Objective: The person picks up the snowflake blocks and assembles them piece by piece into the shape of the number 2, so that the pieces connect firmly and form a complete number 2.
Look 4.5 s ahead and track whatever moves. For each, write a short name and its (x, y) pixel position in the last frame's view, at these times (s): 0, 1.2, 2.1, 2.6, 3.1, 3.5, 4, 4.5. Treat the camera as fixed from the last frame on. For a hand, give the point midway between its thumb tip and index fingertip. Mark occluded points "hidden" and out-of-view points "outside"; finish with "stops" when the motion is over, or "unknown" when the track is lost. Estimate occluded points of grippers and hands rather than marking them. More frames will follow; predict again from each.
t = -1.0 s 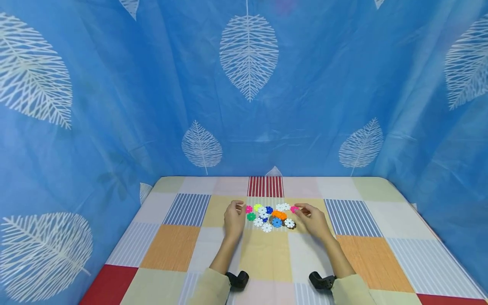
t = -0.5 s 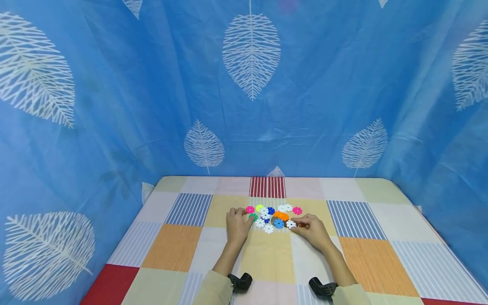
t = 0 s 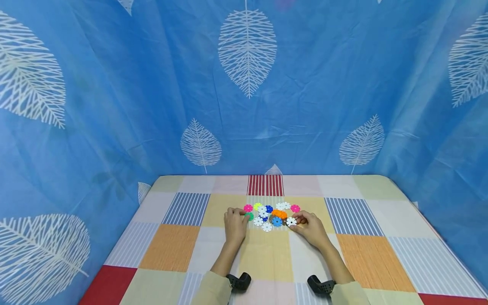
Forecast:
green snowflake block: (250, 216) (270, 220) (271, 225) (270, 224) (269, 225) (263, 220) stops
white snowflake block: (291, 221) (277, 219) (278, 225) (276, 224) (274, 222) (271, 222) stops
brown snowflake block: hidden hidden hidden hidden hidden (286, 220) (287, 217) (276, 217)
left hand: (249, 216) (269, 220) (270, 226) (271, 226) (273, 220) (272, 219) stops
right hand: (293, 223) (281, 222) (278, 228) (279, 227) (279, 225) (289, 217) (289, 220) (281, 219)

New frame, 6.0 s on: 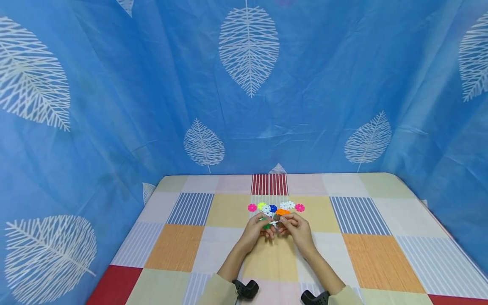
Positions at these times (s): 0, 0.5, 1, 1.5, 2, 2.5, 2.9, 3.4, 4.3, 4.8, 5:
green snowflake block: (266, 226) (261, 227) (260, 230) (261, 231) stops
white snowflake block: (273, 223) (267, 223) hidden hidden hidden hidden (261, 224) (260, 224) hidden hidden hidden
light blue snowflake block: (280, 220) (280, 220) (282, 220) (279, 219) (276, 222) (276, 222) (270, 216) (269, 216) (275, 217) (274, 220) (274, 221)
white snowflake block: hidden (274, 227) (274, 227) (274, 227) hidden hidden hidden (273, 228) (285, 217) (282, 220) (281, 221)
right hand: (284, 220) (286, 219) (287, 222) (282, 222) (281, 224) (280, 225) (274, 229) (276, 236) (288, 215) (284, 217) (284, 219)

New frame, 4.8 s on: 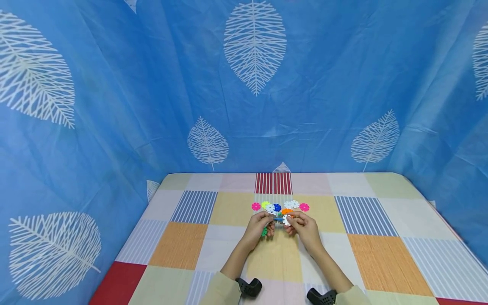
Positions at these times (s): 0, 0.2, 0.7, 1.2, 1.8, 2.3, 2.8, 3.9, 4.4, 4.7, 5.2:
green snowflake block: (265, 232) (265, 234) (263, 241) (262, 242) (262, 243) (261, 243) (260, 245) (267, 245) (265, 246) stops
light blue snowflake block: (278, 219) (278, 221) (275, 226) (270, 222) (268, 220) hidden hidden (266, 222) hidden hidden hidden
white snowflake block: (287, 219) (285, 221) (282, 222) (276, 217) (274, 216) (274, 216) (275, 219) (270, 215) (269, 213) (271, 218) hidden
brown snowflake block: hidden hidden hidden hidden (281, 222) (286, 218) (282, 221) (277, 213) (276, 214) (275, 215) hidden
right hand: (289, 217) (288, 219) (286, 218) (285, 218) (283, 224) (289, 219) (287, 224) (295, 219) (299, 217) (293, 213) (289, 216)

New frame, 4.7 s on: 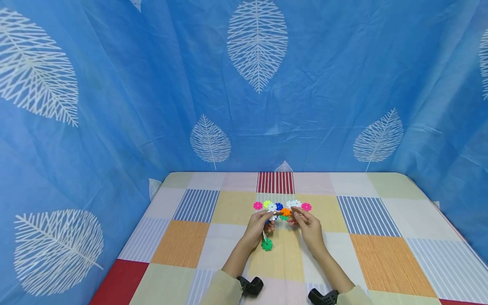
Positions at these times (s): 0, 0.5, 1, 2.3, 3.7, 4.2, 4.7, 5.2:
green snowflake block: (267, 245) (265, 245) (265, 246) (273, 259) (271, 260) (269, 261) (276, 253) (284, 253)
white snowflake block: (265, 236) (264, 238) (264, 238) (267, 251) (264, 251) (263, 251) (269, 248) (277, 250)
white snowflake block: (273, 216) hidden hidden (267, 229) stops
brown snowflake block: (294, 214) (289, 217) (284, 222) (273, 222) (276, 221) (276, 222) (268, 216) (270, 220)
orange snowflake block: hidden hidden hidden (289, 217) (285, 222) (283, 221) (274, 208) (275, 210)
right hand: (296, 211) (292, 214) (290, 217) (289, 222) (289, 225) (288, 224) (289, 217) (285, 223)

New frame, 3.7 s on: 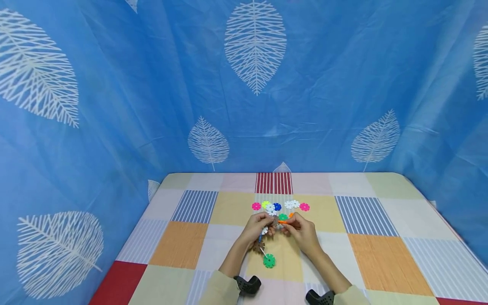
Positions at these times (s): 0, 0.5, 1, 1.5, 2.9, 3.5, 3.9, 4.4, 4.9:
green snowflake block: (269, 261) (267, 262) (275, 254) (283, 254) (280, 260) stops
white snowflake block: (262, 252) (261, 252) (267, 249) (275, 250) (271, 253) stops
brown snowflake block: (258, 247) (257, 247) (261, 243) (268, 246) (265, 249) stops
brown snowflake block: (274, 222) (274, 223) (266, 217) (268, 221) (273, 224) (272, 225) (272, 226) (270, 222) (266, 226)
orange snowflake block: (283, 223) (282, 222) (272, 209) (274, 211) (280, 219) (278, 219) (278, 221) (279, 218) (273, 220)
left hand: (276, 222) (276, 222) (268, 213) (270, 213) (278, 218) (277, 218) (277, 220) (276, 216) (277, 215)
right hand: (288, 226) (286, 225) (287, 218) (284, 224) (290, 213) (289, 216) (288, 217) (289, 214) (294, 212)

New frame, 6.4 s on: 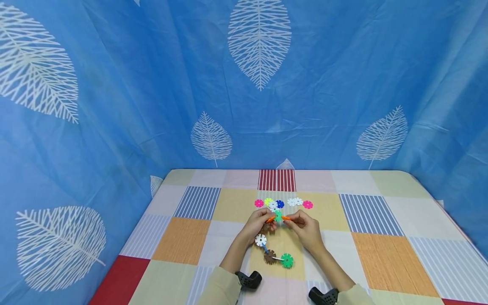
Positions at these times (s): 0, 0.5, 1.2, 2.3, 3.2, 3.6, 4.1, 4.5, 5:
green snowflake block: (287, 260) (287, 260) (286, 263) (292, 259) (293, 256) (291, 255) (290, 248) (287, 244) (288, 249)
white snowflake block: (261, 241) (260, 242) (260, 241) (263, 243) (262, 244) (260, 243) (259, 246) (257, 249) (257, 253)
brown snowflake block: (266, 228) (266, 229) (265, 228) (265, 229) hidden hidden (253, 232) (249, 236) (249, 239)
orange snowflake block: (271, 219) (270, 221) (270, 220) (268, 219) hidden hidden (256, 224) (250, 227) (251, 229)
green snowflake block: (278, 217) (278, 219) (277, 218) (275, 217) (275, 219) (274, 218) (261, 218) (254, 221) (256, 222)
orange snowflake block: (287, 219) (287, 221) (286, 218) (282, 215) (282, 218) (281, 218) (266, 214) (259, 214) (261, 217)
pink snowflake block: (308, 204) (308, 204) (308, 204) (293, 214) (290, 218) (288, 218) (273, 210) (264, 210) (268, 214)
left hand: (277, 217) (276, 219) (276, 217) (278, 215) (278, 216) (278, 215) (269, 211) (263, 211) (267, 215)
right hand: (289, 222) (288, 225) (287, 218) (298, 214) (292, 218) (290, 218) (282, 217) (272, 224) (274, 225)

